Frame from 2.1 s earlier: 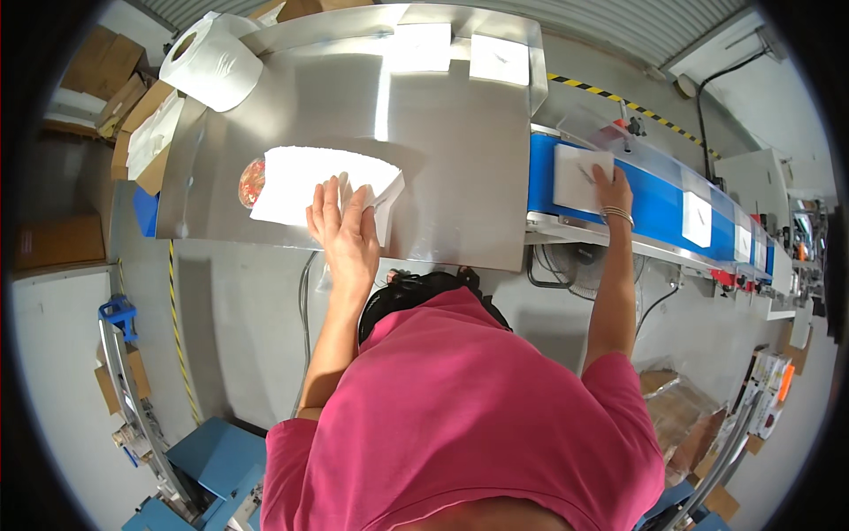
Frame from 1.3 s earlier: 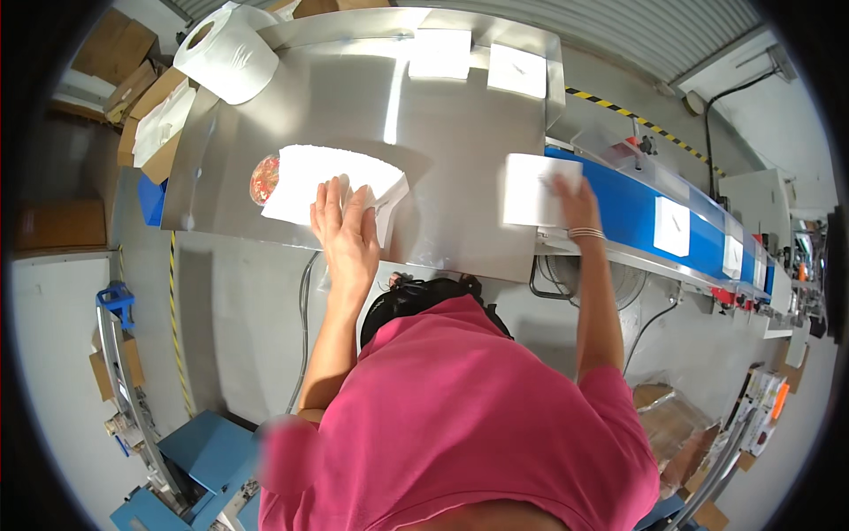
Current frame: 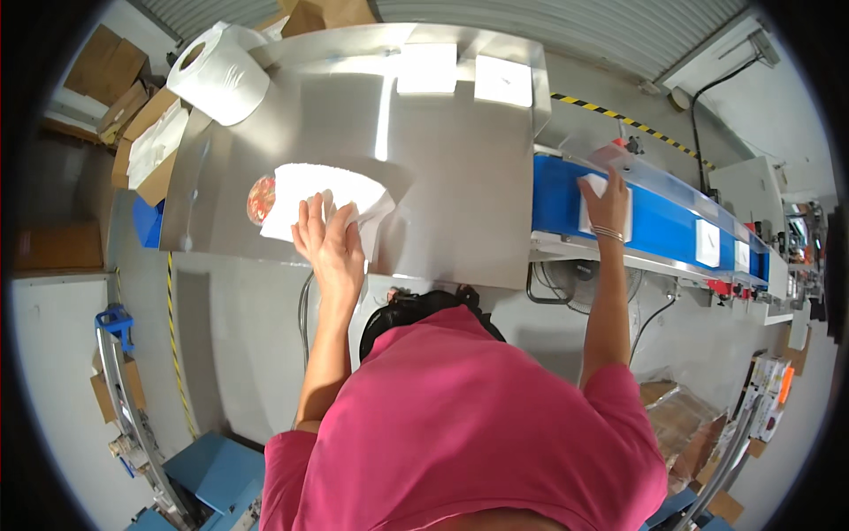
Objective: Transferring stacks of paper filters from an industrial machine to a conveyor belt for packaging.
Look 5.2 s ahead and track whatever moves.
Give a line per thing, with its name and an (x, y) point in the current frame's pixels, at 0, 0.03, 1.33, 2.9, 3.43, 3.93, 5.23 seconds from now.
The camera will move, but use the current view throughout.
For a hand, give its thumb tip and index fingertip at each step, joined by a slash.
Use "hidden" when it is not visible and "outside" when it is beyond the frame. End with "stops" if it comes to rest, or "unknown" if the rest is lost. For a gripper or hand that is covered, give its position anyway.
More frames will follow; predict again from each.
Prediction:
white paper filter stack: hidden hidden (377, 205) (690, 231) (690, 231) (690, 231) hidden
white paper filter stack: hidden hidden hidden (545, 192) (595, 201) stops
white paper filter stack: hidden hidden hidden hidden (332, 202) (484, 192) (701, 234)
bundle of white paper filters: (325, 203) (325, 203) (319, 194) (304, 198) (299, 191) (312, 198) (313, 188)
left hand: (349, 229)/(349, 210) (349, 229)/(350, 210) (348, 223)/(346, 203) (314, 222)/(310, 199) (324, 222)/(326, 208) (300, 217)/(294, 195) (306, 211)/(292, 197)
right hand: (583, 181)/(609, 165) (563, 184)/(585, 162) (381, 216)/(373, 184) (566, 177)/(576, 174) (368, 217)/(362, 179) (498, 176)/(507, 175) (550, 171)/(559, 175)

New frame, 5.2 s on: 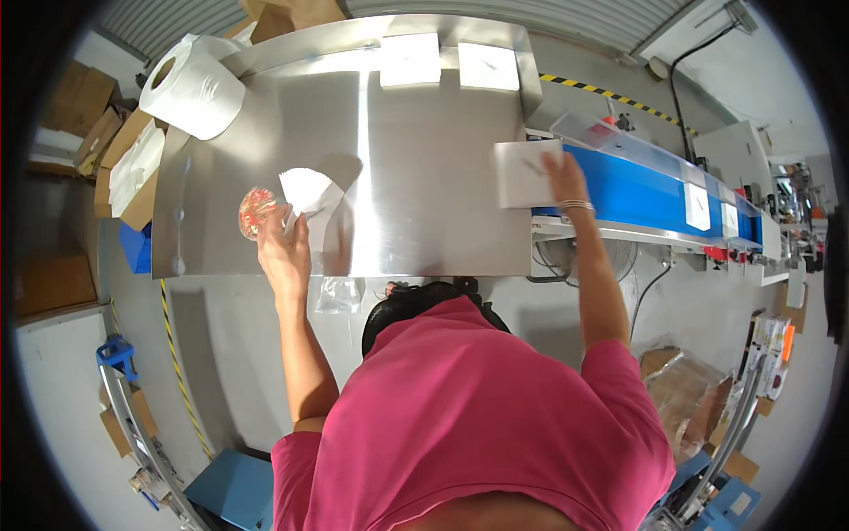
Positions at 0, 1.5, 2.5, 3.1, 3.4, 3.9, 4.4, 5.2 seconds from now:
white paper filter stack: (528, 174) (702, 209) (702, 209) (702, 209) hidden hidden hidden hidden
white paper filter stack: hidden (561, 181) (740, 212) (740, 212) (740, 212) (740, 212) (740, 212) hidden
bundle of white paper filters: (310, 196) (443, 201) (589, 228) (649, 193) (690, 188) stops
wrinkled white paper filters: (488, 66) (488, 66) (488, 66) (488, 66) (488, 66) (482, 78) (470, 151) (457, 179)
thick white paper filter stack: (410, 60) (410, 60) (410, 60) (410, 60) (410, 60) (410, 60) (461, 72) (470, 71)
left hand: (301, 219)/(285, 207) (396, 224)/(390, 205) (527, 201)/(528, 187) (513, 200)/(510, 183) (474, 206)/(475, 202) (391, 136)/(382, 124) (440, 92)/(445, 80) (471, 86)/(467, 65)
right hand: (543, 154)/(551, 157) (576, 167)/(579, 168) (560, 204)/(543, 191) (644, 180)/(663, 174) (518, 143)/(521, 120) (469, 97)/(479, 78) (467, 179)/(468, 152) unknown

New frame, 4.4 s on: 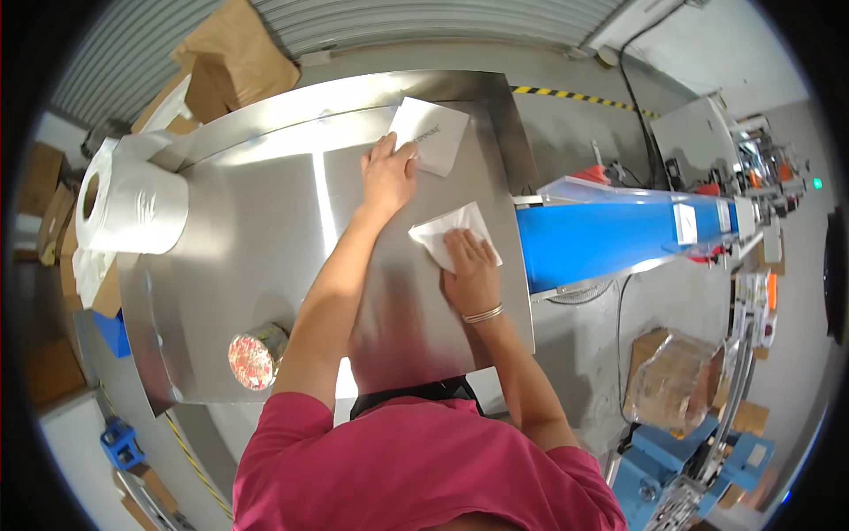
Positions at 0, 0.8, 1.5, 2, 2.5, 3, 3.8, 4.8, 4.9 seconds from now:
wrinkled white paper filters: (454, 236) (444, 271) (434, 302) (478, 405) (497, 490) (476, 529) (515, 503) (506, 487) hidden
thick white paper filter stack: (428, 135) (439, 132) (438, 103) (494, 179) (494, 179) (494, 179) hidden hidden hidden
left hand: (407, 162)/(411, 146) (440, 148)/(433, 122) (459, 135)/(467, 111) (554, 239)/(565, 211) (524, 451)/(527, 447) (476, 528)/(472, 520) (503, 502)/(519, 498) (503, 486)/(513, 477) (507, 480)/(517, 471)

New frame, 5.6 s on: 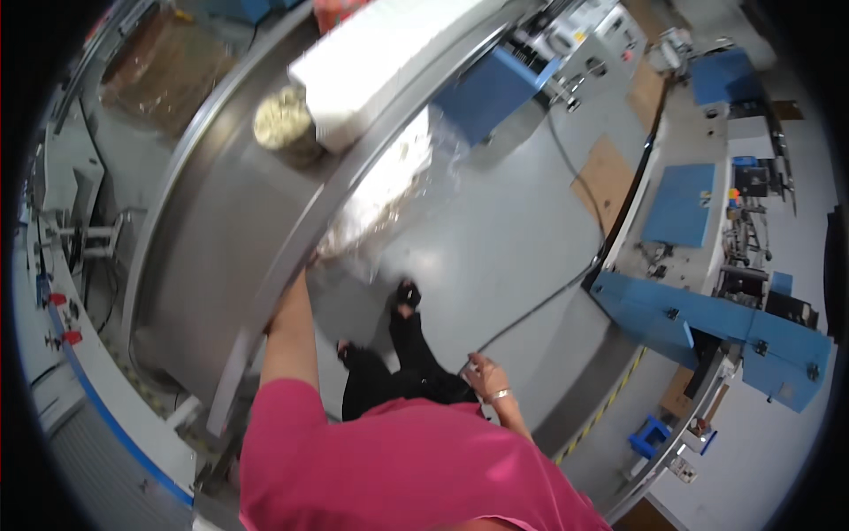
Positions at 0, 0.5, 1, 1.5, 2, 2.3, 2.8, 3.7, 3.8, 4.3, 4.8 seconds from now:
left hand: (320, 238)/(314, 236) (313, 222)/(292, 233) (323, 221)/(293, 215) (330, 160)/(321, 141) (367, 149)/(353, 127) (361, 180)/(342, 153) (356, 365)/(350, 358) (395, 283)/(396, 287) (399, 284)/(399, 286) (358, 281)/(349, 269) (295, 220)/(293, 208)
right hand: (464, 371)/(469, 356) (464, 379)/(468, 366) (449, 386)/(454, 376) (435, 385)/(438, 379) (448, 387)/(452, 380) (455, 387)/(460, 380) (429, 374)/(431, 370) (501, 349)/(502, 351) (508, 350)/(509, 347) (485, 255)/(479, 256) (329, 170)/(315, 146)

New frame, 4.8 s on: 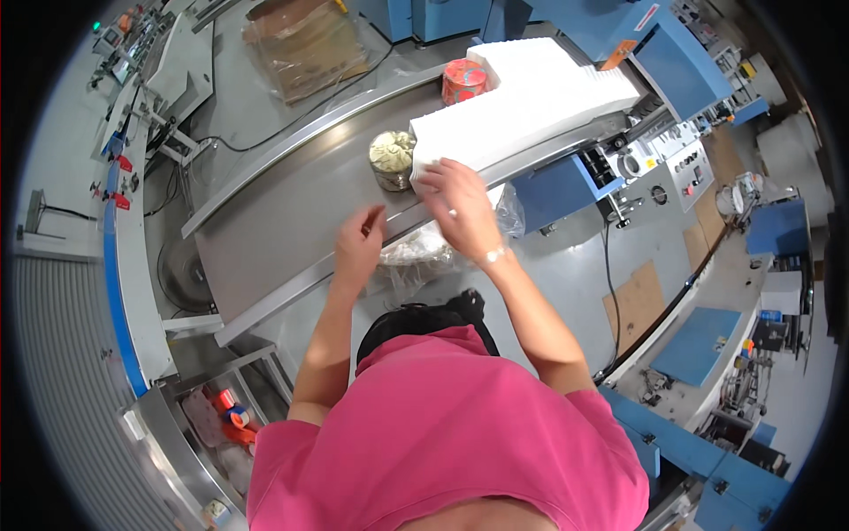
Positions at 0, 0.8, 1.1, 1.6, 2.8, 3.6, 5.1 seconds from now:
long row of white paper filters: (491, 133) (495, 126) (489, 128) (492, 130) (501, 125) (485, 136) (370, 172)
left hand: (383, 219)/(384, 210) (364, 184)/(353, 163) (441, 203)/(420, 174) (440, 187)/(396, 157) (432, 187)/(392, 160) (415, 156)/(400, 156) (302, 215)/(279, 218)
right hand: (426, 197)/(426, 177) (430, 188)/(424, 178) (463, 189)/(456, 172) (589, 131)/(599, 121) (595, 121)/(598, 109) (577, 106)/(585, 114) (445, 130)/(462, 99)

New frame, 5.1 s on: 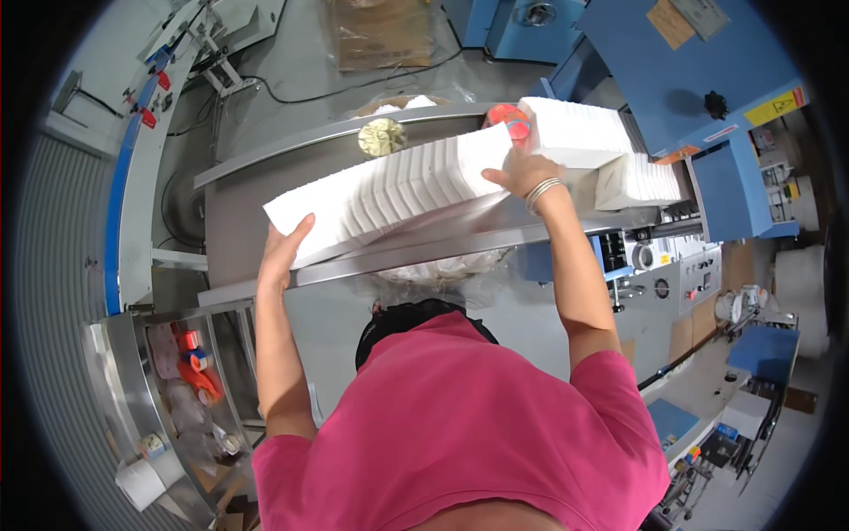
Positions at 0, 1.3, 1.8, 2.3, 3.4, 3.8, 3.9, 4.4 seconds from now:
tin can with pale yellow top: (382, 138) (581, 176) (591, 185) (591, 185) (591, 185) hidden hidden hidden
long row of white paper filters: (391, 190) (401, 190) (387, 190) (345, 216) (321, 189) (161, 266) (144, 297) (132, 379)
left hand: (312, 217)/(291, 206) (295, 221)/(278, 208) (282, 221)/(278, 215) (225, 230)/(238, 226) (254, 222)/(251, 213) (142, 321)/(141, 304) (131, 348)/(132, 335) (140, 422)/(151, 418)
right hand: (478, 174)/(505, 145) (570, 179)/(590, 165) (479, 145)/(490, 155) (454, 180)/(452, 176) (414, 175)/(425, 143) (200, 214)/(201, 174) (167, 244)/(164, 210) (117, 334)/(115, 328)

